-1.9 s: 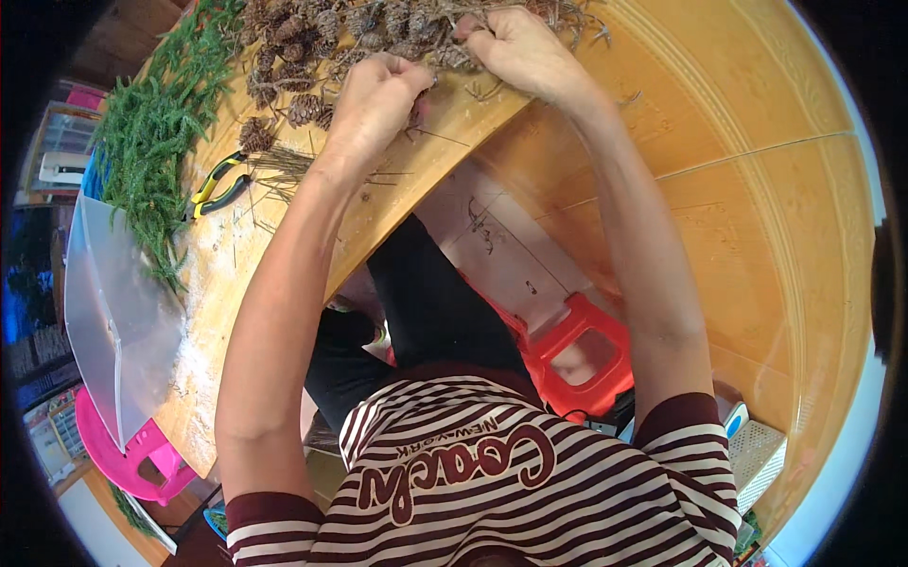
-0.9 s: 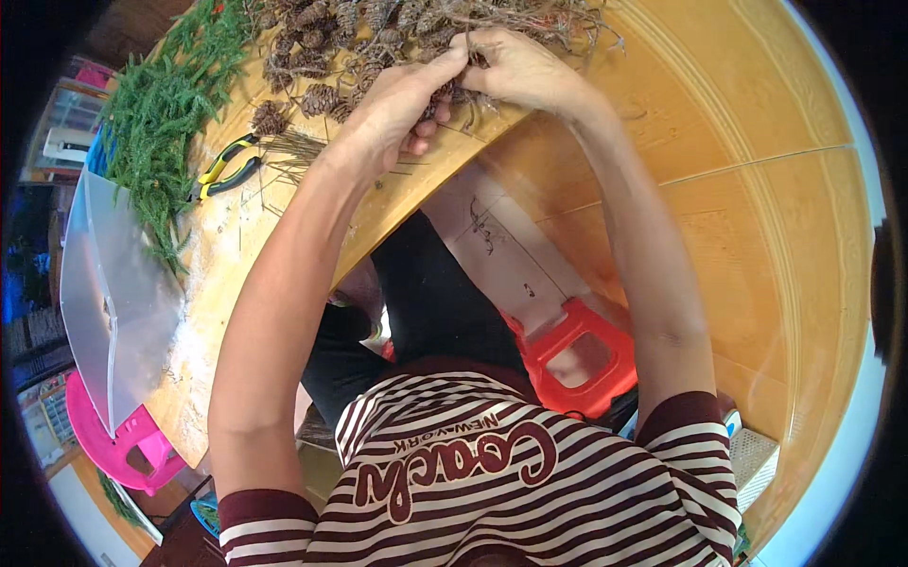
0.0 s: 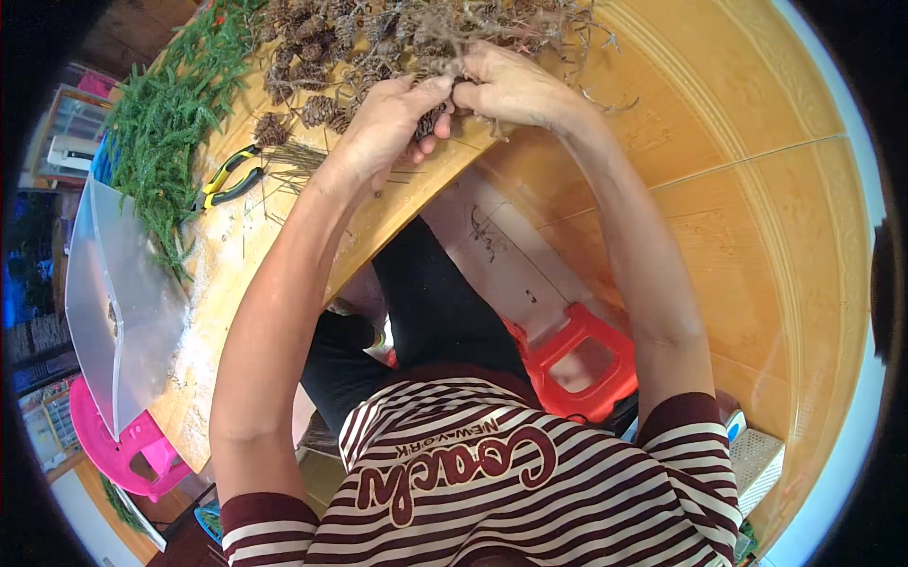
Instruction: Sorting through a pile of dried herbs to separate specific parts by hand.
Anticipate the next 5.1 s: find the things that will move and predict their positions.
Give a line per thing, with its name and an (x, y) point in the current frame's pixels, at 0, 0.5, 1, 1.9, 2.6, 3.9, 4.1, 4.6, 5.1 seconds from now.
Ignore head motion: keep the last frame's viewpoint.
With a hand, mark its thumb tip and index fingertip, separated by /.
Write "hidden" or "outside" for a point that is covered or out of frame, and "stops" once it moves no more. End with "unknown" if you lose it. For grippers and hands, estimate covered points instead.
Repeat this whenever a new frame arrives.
elongated brown pine cone: (428, 120) (427, 108) (418, 111) (421, 134) (405, 146) (430, 150) (432, 155) hidden hidden
tangle of dried twigs: (448, 45) (449, 49) (451, 58) (449, 53) (449, 36) (466, 39) (472, 40) (487, 24) (481, 32)
left hand: (445, 77)/(446, 108) (434, 63)/(436, 87) (433, 84)/(428, 94) (437, 92)/(449, 108) (436, 115)/(435, 129) (454, 114)/(444, 149) (454, 123)/(441, 156) (433, 113)/(438, 115) (452, 106)/(441, 90)
right hand: (458, 99)/(457, 95) (450, 93)/(461, 89) (449, 94)/(457, 85) (449, 81)/(448, 69) (438, 82)/(452, 79) (431, 86)/(456, 82) (429, 87)/(458, 84) (448, 39)/(480, 80) (441, 48)/(465, 72)

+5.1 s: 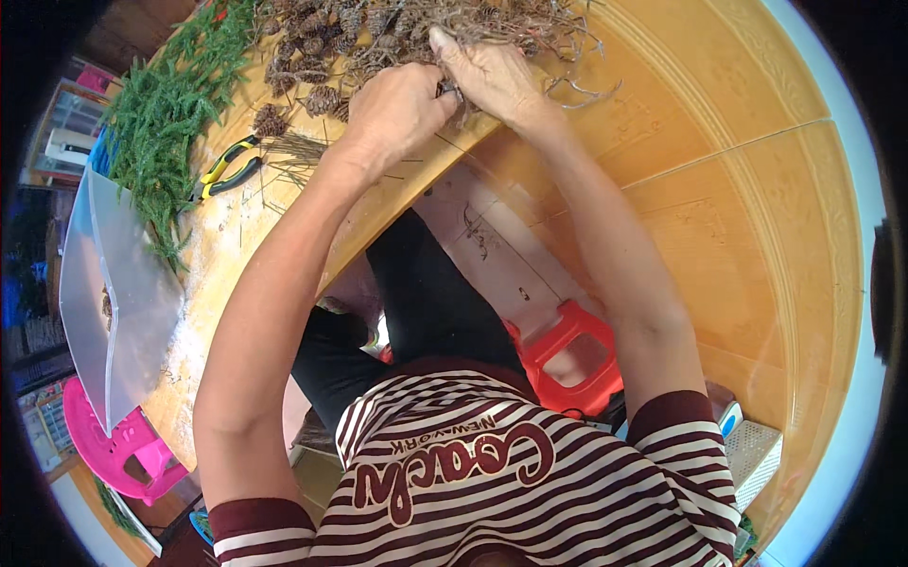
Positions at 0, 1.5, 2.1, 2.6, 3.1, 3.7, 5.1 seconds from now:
tangle of dried twigs: (475, 28) (534, 48) (487, 49) (524, 21) stops
round brown pine cone: (271, 120) (271, 120) hidden hidden hidden (301, 122) hidden
left hand: (447, 98)/(436, 83) (66, 329)/(59, 307) (310, 87)/(307, 111) (326, 66)/(336, 70) (316, 78)/(324, 86) (321, 101)/(321, 118) (365, 70)/(358, 62)
right hand: (437, 43)/(459, 67) (541, 74)/(534, 74) (485, 11)/(477, 6) (304, 57)/(331, 57) (291, 50)/(312, 58) (292, 61)/(307, 57) (319, 33)/(349, 40)

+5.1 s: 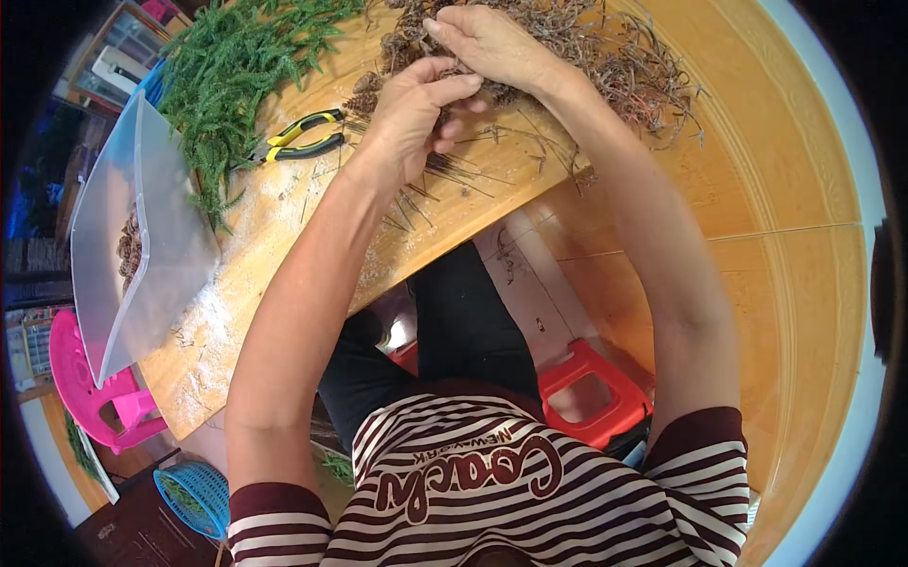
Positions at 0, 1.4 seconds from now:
left hand: (474, 80)/(463, 69) (454, 97)/(455, 108)
right hand: (426, 28)/(450, 43) (440, 54)/(452, 68)

